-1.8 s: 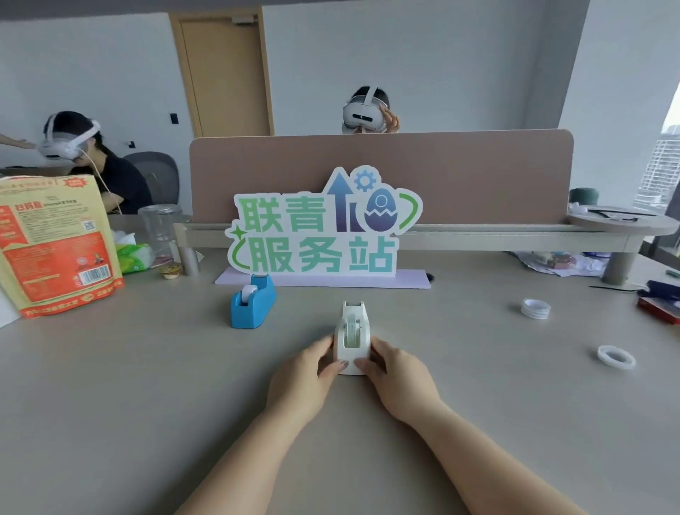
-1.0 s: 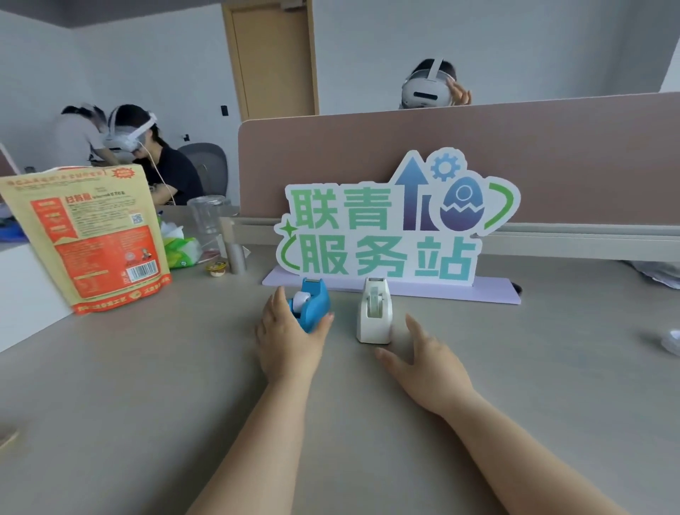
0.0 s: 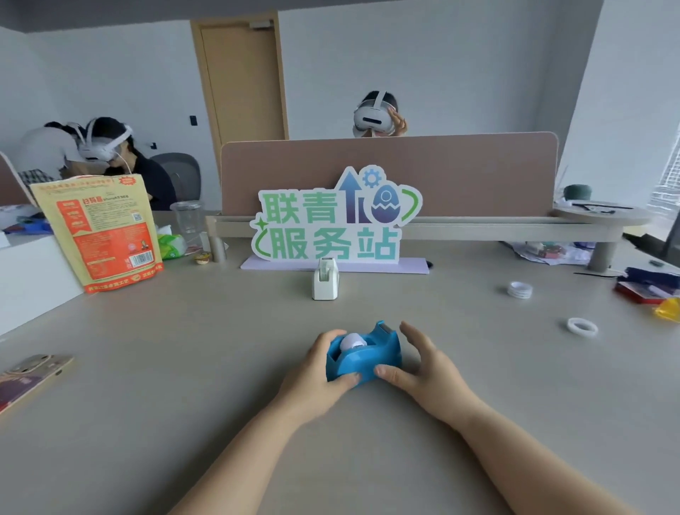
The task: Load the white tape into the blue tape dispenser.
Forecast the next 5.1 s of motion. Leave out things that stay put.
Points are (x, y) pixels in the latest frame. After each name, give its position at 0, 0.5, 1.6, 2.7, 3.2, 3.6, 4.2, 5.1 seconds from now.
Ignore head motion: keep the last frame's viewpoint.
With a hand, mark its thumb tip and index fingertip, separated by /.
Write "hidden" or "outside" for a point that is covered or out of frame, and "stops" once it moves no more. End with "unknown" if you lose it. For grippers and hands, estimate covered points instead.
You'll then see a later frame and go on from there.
blue tape dispenser: (364, 356) (412, 357) (407, 359) (400, 339) (390, 339) stops
empty white tape core ring: (353, 342) (401, 338) (398, 338) (392, 316) (484, 329) (523, 340) (520, 338) (545, 351)
small white dispenser spindle: hidden hidden hidden (391, 321) (487, 333) (523, 345) (526, 346) (603, 348)
left hand: (359, 374)/(348, 334) (407, 356)/(401, 318) (400, 333)/(402, 331) (386, 311)/(389, 307) (485, 321)/(485, 319) (526, 342)/(528, 335) (532, 337)/(519, 334) (551, 352)/(547, 344)
right hand: (373, 366)/(399, 319) (418, 359)/(432, 322) (415, 372)/(426, 328) (405, 349)/(419, 310) (504, 350)/(499, 328) (523, 355)/(525, 329) (528, 352)/(528, 338) (599, 344)/(604, 346)

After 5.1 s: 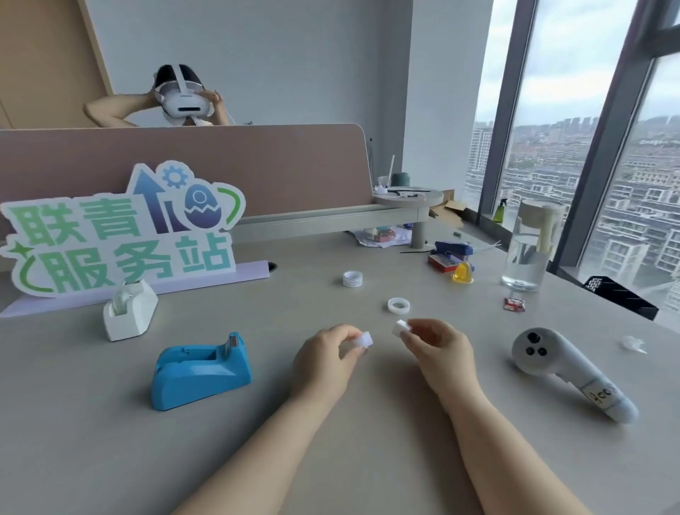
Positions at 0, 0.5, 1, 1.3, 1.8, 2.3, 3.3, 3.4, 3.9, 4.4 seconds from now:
white tape roll with printed core: (352, 278) (352, 278) (352, 278) (352, 278) (352, 278) (341, 293) (306, 342) (305, 344) (301, 346) (301, 348)
empty white tape core ring: (361, 341) (385, 319) stops
small white dispenser spindle: (401, 328) (399, 320) (371, 339) (367, 338) (328, 286) (328, 284) (291, 345) (290, 345) (292, 349) (295, 353)
left hand: (363, 342)/(361, 335) (378, 328)/(379, 307) (365, 355)/(367, 327) (364, 348)/(365, 329) (327, 293)/(323, 283) (326, 293)/(323, 283) (289, 354)/(286, 338) (289, 353)/(286, 338) (295, 353)/(295, 336) (297, 354)/(281, 322)
right hand: (397, 325)/(402, 325) (397, 318)/(400, 316) (376, 343)/(368, 339) (378, 332)/(369, 339) (356, 278)/(352, 267) (349, 283)/(351, 282) (311, 340)/(308, 349) (309, 340)/(308, 345) (305, 344)/(303, 337) (309, 342)/(296, 343)

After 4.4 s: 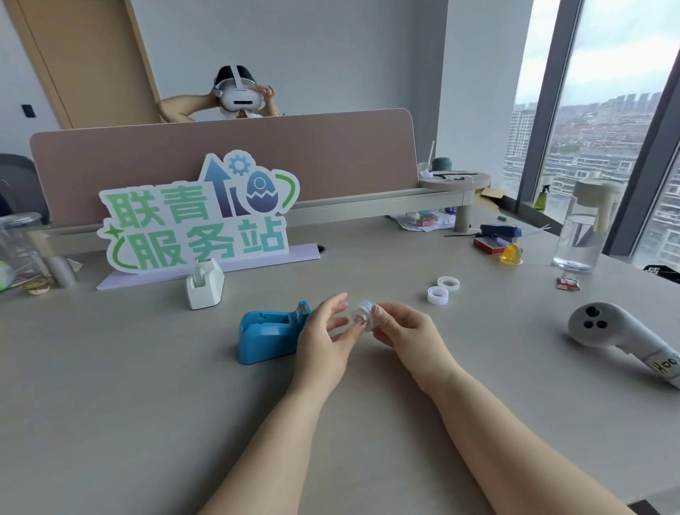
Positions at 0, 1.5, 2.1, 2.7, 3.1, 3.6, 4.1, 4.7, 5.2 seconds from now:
white tape roll with printed core: (365, 315) (358, 313) (354, 319) (357, 321) (356, 319) (352, 319) (348, 316) (253, 288) (256, 306)
small white dispenser spindle: (361, 319) hidden hidden hidden hidden hidden (347, 316) (259, 292) (259, 311)
left hand: (363, 319)/(347, 292) (366, 319)/(360, 302) (363, 320)/(359, 304) (364, 323)/(360, 302) (363, 321)/(357, 301) (359, 321)/(349, 299) (354, 325)/(330, 288) (253, 298)/(252, 282) (251, 314)/(250, 293)
right hand: (373, 309)/(361, 310) (372, 305)/(359, 308) (363, 313)/(361, 312) (371, 311)/(361, 317) (375, 308)/(361, 314) (384, 319)/(364, 310) (358, 313)/(350, 305) (289, 278)/(285, 287) (280, 303)/(280, 295)

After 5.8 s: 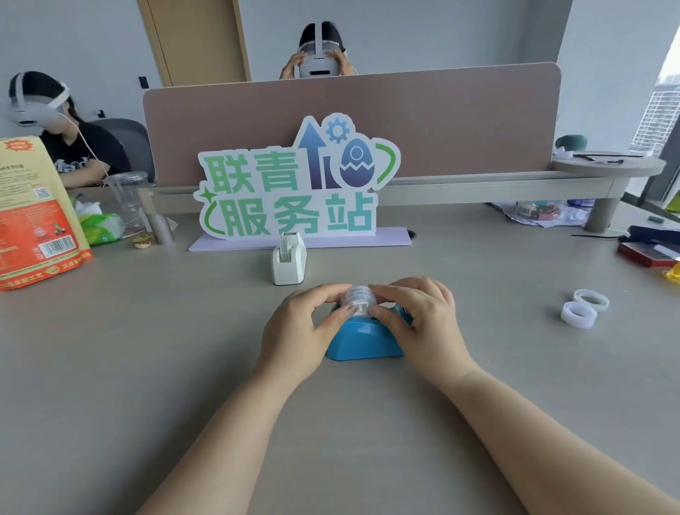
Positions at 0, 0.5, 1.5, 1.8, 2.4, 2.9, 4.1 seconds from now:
left hand: (352, 306)/(351, 283) (344, 311)/(352, 300) (357, 323)/(347, 310) (362, 326)/(360, 301) (357, 324)/(359, 300) (362, 327)/(356, 297) (362, 324)/(364, 300)
right hand: (374, 301)/(368, 289) (370, 303)/(363, 297) (393, 291)/(380, 293) (389, 302)/(377, 298) (375, 299)/(369, 304) (385, 295)/(379, 301) (373, 295)/(375, 300)

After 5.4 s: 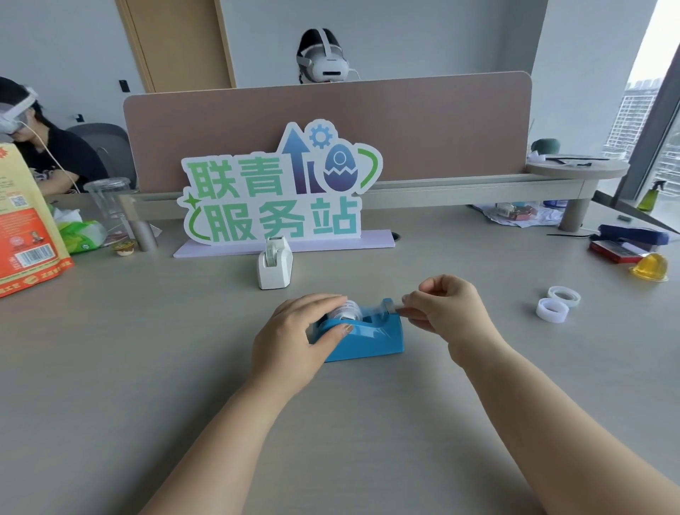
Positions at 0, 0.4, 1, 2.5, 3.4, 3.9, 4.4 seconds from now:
blue tape dispenser: (361, 334) (362, 335) (362, 334) (362, 333) (318, 340) (220, 342) (236, 273)
white tape roll with printed core: (345, 312) (345, 312) (345, 312) (345, 312) (304, 324) (215, 331) (233, 264)
left hand: (344, 327)/(345, 297) (344, 328)/(345, 298) (345, 326)/(346, 298) (347, 326)/(344, 298) (314, 363)/(288, 334) (218, 383)/(204, 357) (233, 291)/(225, 283)
right hand: (407, 297)/(421, 294) (410, 298)/(422, 293) (412, 302)/(420, 296) (418, 297)/(404, 332) (387, 319)/(377, 310) (230, 339)/(238, 346) (272, 286)/(285, 269)

